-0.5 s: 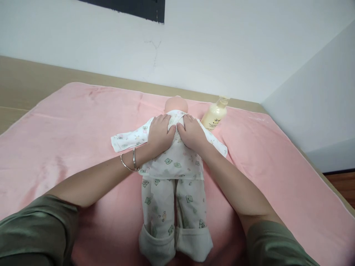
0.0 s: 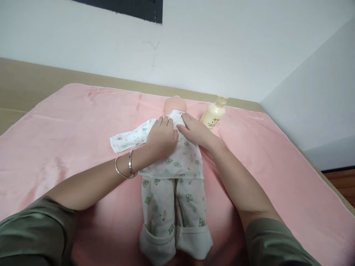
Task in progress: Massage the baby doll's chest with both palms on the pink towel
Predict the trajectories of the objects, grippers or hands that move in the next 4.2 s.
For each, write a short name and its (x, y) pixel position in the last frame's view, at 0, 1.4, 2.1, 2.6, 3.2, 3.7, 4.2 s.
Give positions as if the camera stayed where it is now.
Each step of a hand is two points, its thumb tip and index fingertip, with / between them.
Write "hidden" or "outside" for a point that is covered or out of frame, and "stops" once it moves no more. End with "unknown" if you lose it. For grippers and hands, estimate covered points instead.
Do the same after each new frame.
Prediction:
left hand: (174, 129)/(174, 126) (171, 125)/(172, 123) (171, 125)/(171, 121) (175, 131)/(175, 125) (172, 128)/(174, 125) (169, 123)/(172, 119) (170, 125)/(172, 116)

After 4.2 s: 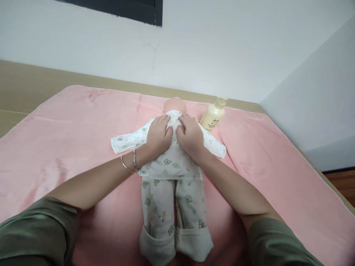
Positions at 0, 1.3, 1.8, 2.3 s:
left hand: (170, 126)/(172, 118) (169, 124)/(171, 118) (207, 89)/(212, 89) (207, 83)/(214, 91)
right hand: (182, 124)/(176, 116) (174, 130)/(172, 118) (230, 95)/(233, 72) (215, 100)/(209, 103)

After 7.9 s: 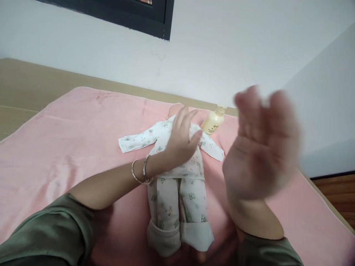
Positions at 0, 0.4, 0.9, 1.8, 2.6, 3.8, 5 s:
left hand: (200, 132)/(197, 112) (173, 125)/(177, 122) (173, 127)/(177, 126) (172, 126)/(174, 118) (178, 131)/(177, 120) (172, 132)/(174, 130) (171, 126)/(172, 121)
right hand: (243, 148)/(277, 97) (178, 132)/(170, 123) (177, 134)/(178, 123) (176, 133)/(174, 121) (181, 127)/(184, 119) (178, 133)/(179, 123) (180, 128)/(183, 119)

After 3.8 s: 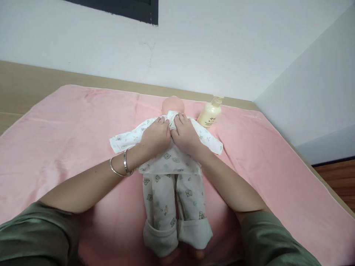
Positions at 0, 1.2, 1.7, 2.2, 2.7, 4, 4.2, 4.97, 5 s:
left hand: (167, 128)/(169, 125) (165, 121)/(166, 115) (169, 130)/(173, 129) (170, 128)/(172, 125) (167, 122)/(167, 121) (169, 126)/(173, 117) stops
right hand: (173, 129)/(174, 117) (175, 122)/(178, 113) (175, 124)/(176, 116) (176, 121)/(178, 118) (174, 126)/(176, 116) (174, 129)/(178, 117) (171, 133)/(171, 120) (176, 123)/(180, 113) (176, 123)/(180, 113)

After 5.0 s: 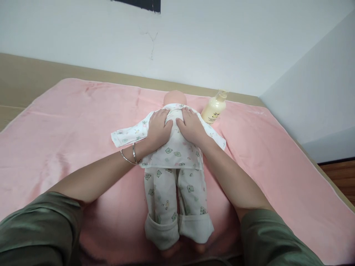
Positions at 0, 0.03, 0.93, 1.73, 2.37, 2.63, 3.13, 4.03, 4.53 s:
right hand: (178, 118)/(182, 108) (178, 118)/(182, 108) (178, 118)/(180, 110) (177, 125)/(180, 115) (179, 117)/(182, 110) (179, 124)/(179, 124) (178, 116)/(177, 113) (178, 118)/(178, 110) (177, 120)/(177, 109)

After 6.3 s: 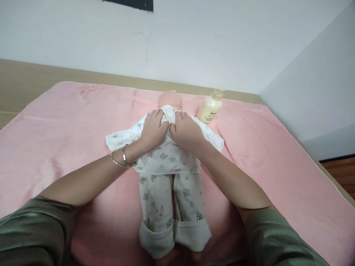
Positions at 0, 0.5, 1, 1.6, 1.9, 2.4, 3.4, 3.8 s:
left hand: (165, 122)/(168, 119) (165, 121)/(168, 113) (165, 122)/(165, 112) (165, 122)/(167, 112) (165, 122)/(165, 111) (165, 114)/(164, 119) (203, 68)/(208, 78) (190, 83)/(209, 93)
right hand: (172, 122)/(174, 116) (172, 118)/(172, 114) (172, 121)/(171, 111) (175, 117)/(167, 104) (170, 120)/(165, 113) (184, 121)/(179, 122) (212, 90)/(210, 90) (213, 91)/(213, 88)

